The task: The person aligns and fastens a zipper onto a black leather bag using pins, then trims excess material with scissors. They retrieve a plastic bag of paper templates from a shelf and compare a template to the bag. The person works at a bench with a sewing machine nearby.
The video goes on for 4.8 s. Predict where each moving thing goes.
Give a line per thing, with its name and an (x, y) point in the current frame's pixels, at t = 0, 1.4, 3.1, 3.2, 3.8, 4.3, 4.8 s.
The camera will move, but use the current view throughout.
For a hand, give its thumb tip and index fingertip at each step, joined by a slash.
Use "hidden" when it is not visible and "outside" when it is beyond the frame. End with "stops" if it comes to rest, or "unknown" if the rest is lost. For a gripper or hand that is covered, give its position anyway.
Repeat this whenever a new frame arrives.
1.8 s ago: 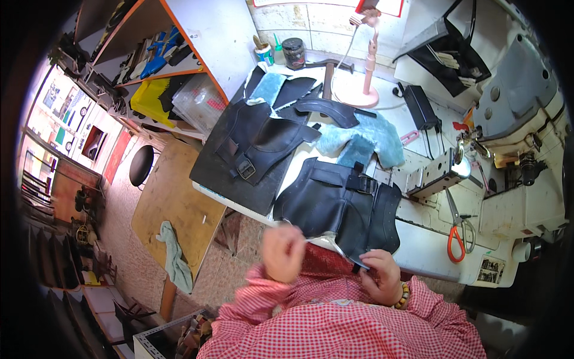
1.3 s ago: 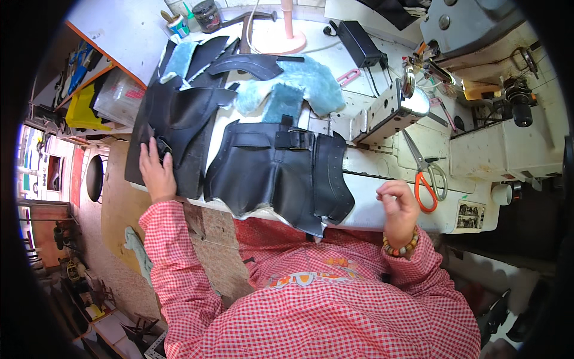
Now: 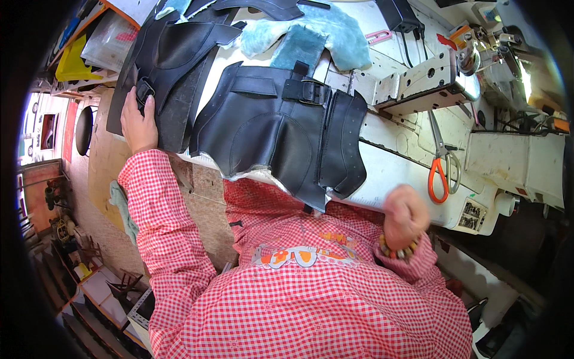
large black leather upper with buckle: (265, 133) (265, 133) (265, 133) (265, 133) (290, 139) (266, 138) (253, 119)
left hand: (149, 97)/(132, 89) (150, 98)/(135, 91) (149, 101)/(134, 93) (148, 100)/(134, 93) (334, 109)/(331, 82) (312, 94)/(310, 81) (267, 30)/(257, 33)
right hand: (391, 197)/(389, 208) (362, 185)/(363, 192) (361, 182)/(363, 187) (359, 182)/(362, 187) (307, 245)/(306, 195) (280, 225)/(275, 176) (357, 221)/(351, 132)

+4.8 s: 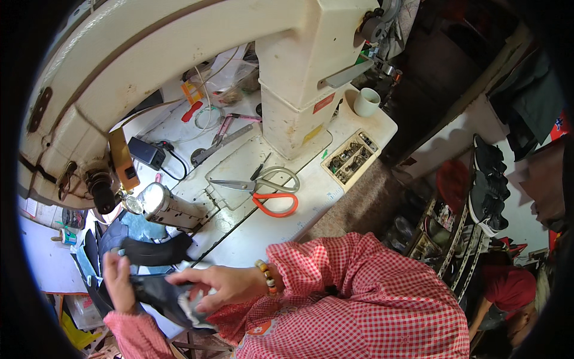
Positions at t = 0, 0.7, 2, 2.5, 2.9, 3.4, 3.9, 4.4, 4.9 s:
large black leather upper with buckle: (166, 298) (184, 267) stops
left hand: (123, 260)/(122, 265) (156, 308)/(148, 302) (175, 310)/(163, 301) (173, 309)/(162, 303) (175, 314)/(169, 307) (176, 320)/(172, 316) (176, 320)/(170, 316) (175, 316)/(168, 310) (165, 310)/(161, 312)
right hand: (202, 313)/(170, 279) (336, 187)/(335, 181) (373, 174)/(377, 166) (363, 172)/(368, 159) (345, 190)/(348, 172) (336, 179)/(336, 162) (346, 186)/(343, 179) (339, 177)/(336, 170) (344, 170)/(342, 161)

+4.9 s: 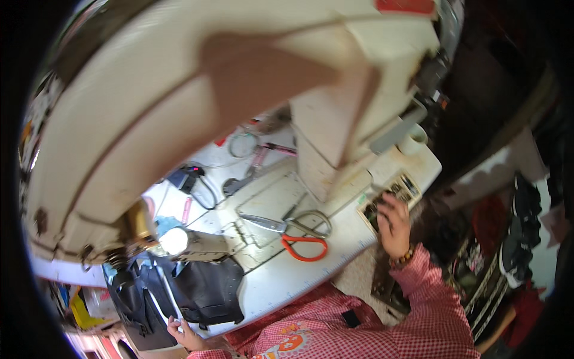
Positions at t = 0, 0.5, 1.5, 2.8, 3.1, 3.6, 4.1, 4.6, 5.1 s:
left hand: (181, 319)/(176, 319) (182, 313)/(188, 322) (189, 351)/(182, 353) (186, 357)/outside (187, 350)/(186, 352) (179, 351)/(171, 346) (177, 350)/(174, 345) (179, 351)/(173, 345) outside
right hand: (379, 217)/(379, 207) (266, 165)/(263, 151) (299, 119)/(304, 105) (264, 308)/(248, 301) (264, 308)/(248, 302) (263, 309)/(248, 303) (262, 310)/(248, 304) stops

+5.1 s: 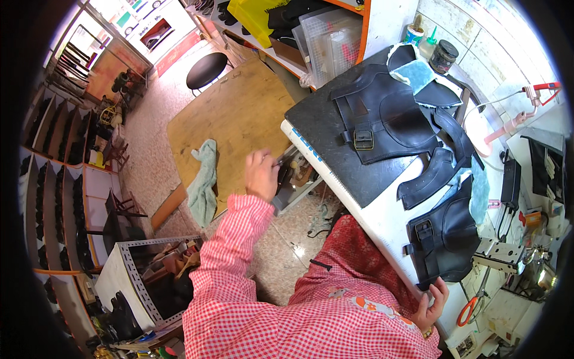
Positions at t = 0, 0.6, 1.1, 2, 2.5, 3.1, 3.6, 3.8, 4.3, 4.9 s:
large black leather upper with buckle: (442, 238) (442, 238) (442, 238) (442, 238) (442, 238) (441, 246) (449, 266) (448, 257) (450, 242) (453, 243)
narrow black leather panel with zipper tape: (429, 178) (429, 178) (429, 178) (429, 178) (429, 178) (429, 199) (429, 226) (432, 231) (435, 217) (433, 216)
narrow gray drawer: (294, 181) (294, 181) (294, 181) (277, 176) hidden hidden hidden hidden hidden hidden
small metal zipper slider: hidden hidden (393, 270) (427, 301) hidden hidden hidden hidden hidden hidden
left hand: (278, 168)/(277, 164) (302, 205)/(299, 201) (286, 182)/(283, 175) (245, 182)/(248, 185) (354, 178)/(337, 154) (409, 223)/(419, 200) (403, 249)/(418, 226) (404, 255)/(423, 228) (399, 245)/(419, 220) (400, 248)/(419, 241)
right hand: (427, 298)/(431, 288) (391, 269)/(375, 273) (424, 254)/(393, 250) (435, 289)/(428, 286) (482, 311)/(476, 314) (418, 290)/(430, 272) (418, 275)/(430, 261) (418, 260)/(429, 246) (420, 247)/(432, 232) (419, 249)/(431, 235)

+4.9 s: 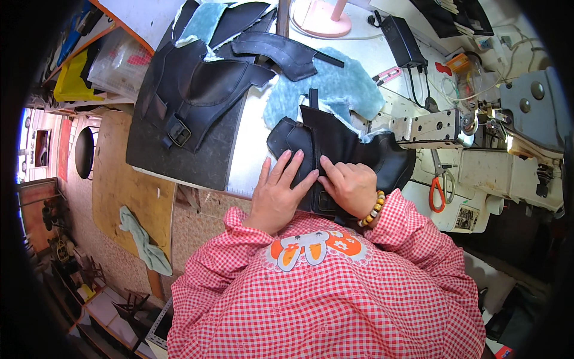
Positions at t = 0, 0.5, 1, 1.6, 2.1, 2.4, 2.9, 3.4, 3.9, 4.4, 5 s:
large black leather upper with buckle: (352, 154) (351, 159) (346, 170) (342, 170) (348, 168) (348, 168) (348, 168) (342, 167) (350, 168) stops
narrow black leather panel with zipper tape: (292, 151) (292, 151) (294, 150) (300, 166) (339, 164) (375, 194) stops
small metal zipper slider: hidden hidden hidden hidden (347, 121) (324, 106) (285, 100) (282, 101) (285, 93) (293, 96) (301, 99)
left hand: (301, 191)/(314, 172) (310, 206)/(315, 176) (311, 207)/(315, 174) (299, 157)/(294, 129) (306, 140)/(298, 112) (325, 120)/(321, 100) (287, 99)/(289, 100) (282, 106)/(282, 101) (283, 99)/(281, 92) (291, 101)/(290, 95) (297, 107)/(297, 104)
right hand: (322, 178)/(323, 159) (321, 161)/(317, 140) (322, 130)/(319, 110) (317, 136)/(323, 122) (342, 96)/(330, 98) (339, 85)/(312, 92) (325, 88)/(327, 79) (302, 100)/(314, 98) (301, 102)/(304, 102) stops

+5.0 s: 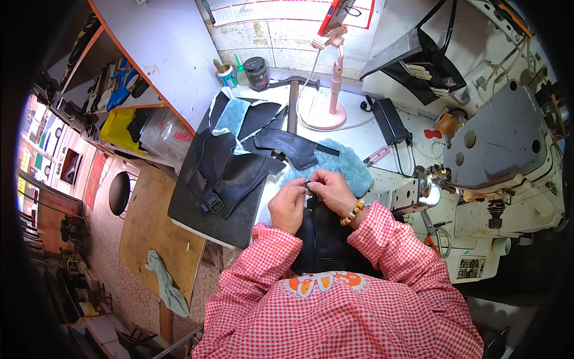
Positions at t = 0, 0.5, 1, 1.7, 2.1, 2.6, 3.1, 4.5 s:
left hand: (302, 190)/(302, 188) (304, 190)/(305, 189) (306, 191)/(305, 189) (305, 190)/(305, 186) (307, 206)/(311, 199) (302, 194)/(306, 193) (309, 192)/(311, 189) (310, 188)/(310, 179)

